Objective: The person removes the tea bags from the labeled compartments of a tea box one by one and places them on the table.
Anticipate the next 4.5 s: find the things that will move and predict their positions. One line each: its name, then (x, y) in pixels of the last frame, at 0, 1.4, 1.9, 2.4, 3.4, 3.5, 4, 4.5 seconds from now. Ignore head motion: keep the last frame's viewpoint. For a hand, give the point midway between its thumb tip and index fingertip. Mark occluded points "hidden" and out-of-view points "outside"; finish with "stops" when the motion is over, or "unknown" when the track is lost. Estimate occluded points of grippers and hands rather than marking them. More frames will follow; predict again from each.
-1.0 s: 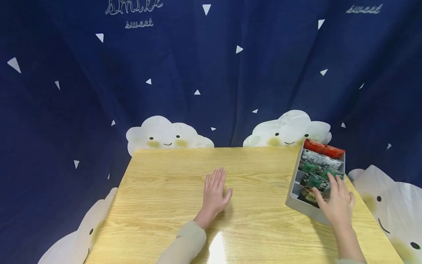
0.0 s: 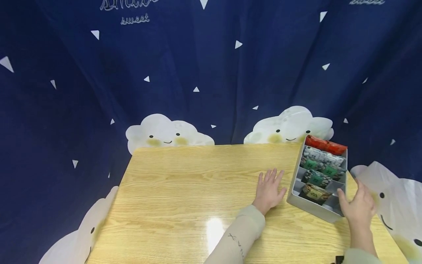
gray compartmented tea box: (319, 178) (316, 178) (306, 179) (298, 181) (286, 186) stops
left hand: (286, 179) (293, 183) (287, 186) (281, 190) (268, 202) (268, 200) (268, 182) unknown
right hand: (351, 185) (343, 182) (332, 181) (324, 182) (311, 187) (311, 187) (310, 184) (309, 183)

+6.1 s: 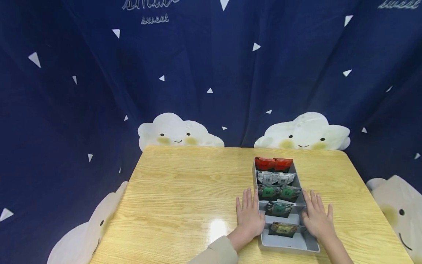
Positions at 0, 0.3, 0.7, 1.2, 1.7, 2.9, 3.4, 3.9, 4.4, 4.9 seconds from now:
yellow-label tea bag: (283, 230) (283, 230) (283, 230) (283, 230) (289, 230) (252, 182) (244, 182) (244, 188) stops
left hand: (261, 200) (262, 200) (288, 222) (290, 231) (287, 229) (250, 178) (242, 176) (242, 178) (241, 182) (243, 177)

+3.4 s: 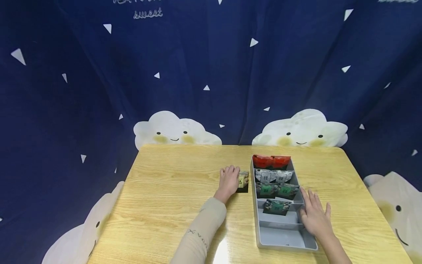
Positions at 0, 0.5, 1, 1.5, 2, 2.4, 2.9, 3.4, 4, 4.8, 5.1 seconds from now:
yellow-label tea bag: (242, 181) (242, 187) stops
teal-label tea bag: (276, 207) (276, 207) (276, 207) (276, 207) (276, 207) (276, 207) (276, 207) (284, 209) (283, 209) (257, 188) (236, 180)
left hand: (240, 175) (240, 177) (239, 180) (241, 175) (263, 177) (280, 193) (282, 199) (283, 203) (281, 202) (256, 179) (236, 173)

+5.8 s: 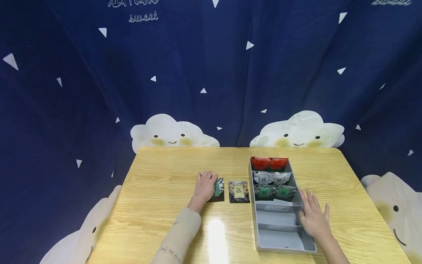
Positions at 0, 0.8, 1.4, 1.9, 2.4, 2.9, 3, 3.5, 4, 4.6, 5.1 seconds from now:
green-label tea bag: (264, 192) (264, 192) (264, 192) (264, 192) (264, 192) (272, 194) (272, 194) (272, 194) (272, 189) (247, 182) (212, 182)
left hand: (217, 179) (218, 180) (220, 179) (249, 175) (273, 184) (271, 185) (271, 185) (269, 186) (270, 182) (245, 174) (211, 174)

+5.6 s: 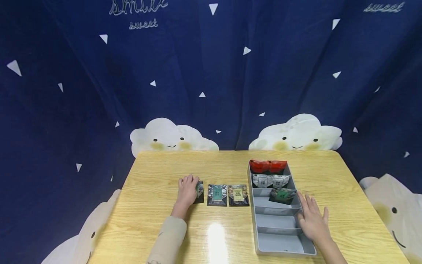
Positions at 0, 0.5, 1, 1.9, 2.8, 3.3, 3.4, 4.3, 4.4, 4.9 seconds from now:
left hand: (198, 183) (200, 184) (202, 182) (219, 176) (281, 186) (285, 191) (285, 192) (284, 195) (283, 195) (280, 186)

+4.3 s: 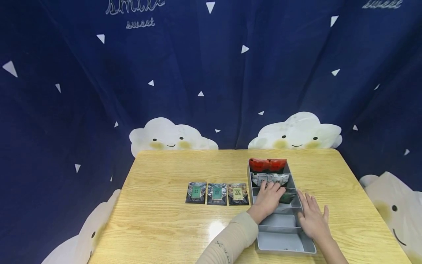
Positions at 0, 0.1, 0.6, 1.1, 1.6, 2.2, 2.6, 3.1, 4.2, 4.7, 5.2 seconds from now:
green-label tea bag: (286, 197) (286, 197) (282, 189) (266, 181) (236, 179) (195, 184) (178, 188) (176, 192) (179, 192) (173, 194) (173, 194)
left hand: (284, 194) (283, 194) (280, 185) (263, 176) (233, 173) (193, 177) (178, 181) (175, 183) (176, 184) (189, 174) (230, 169)

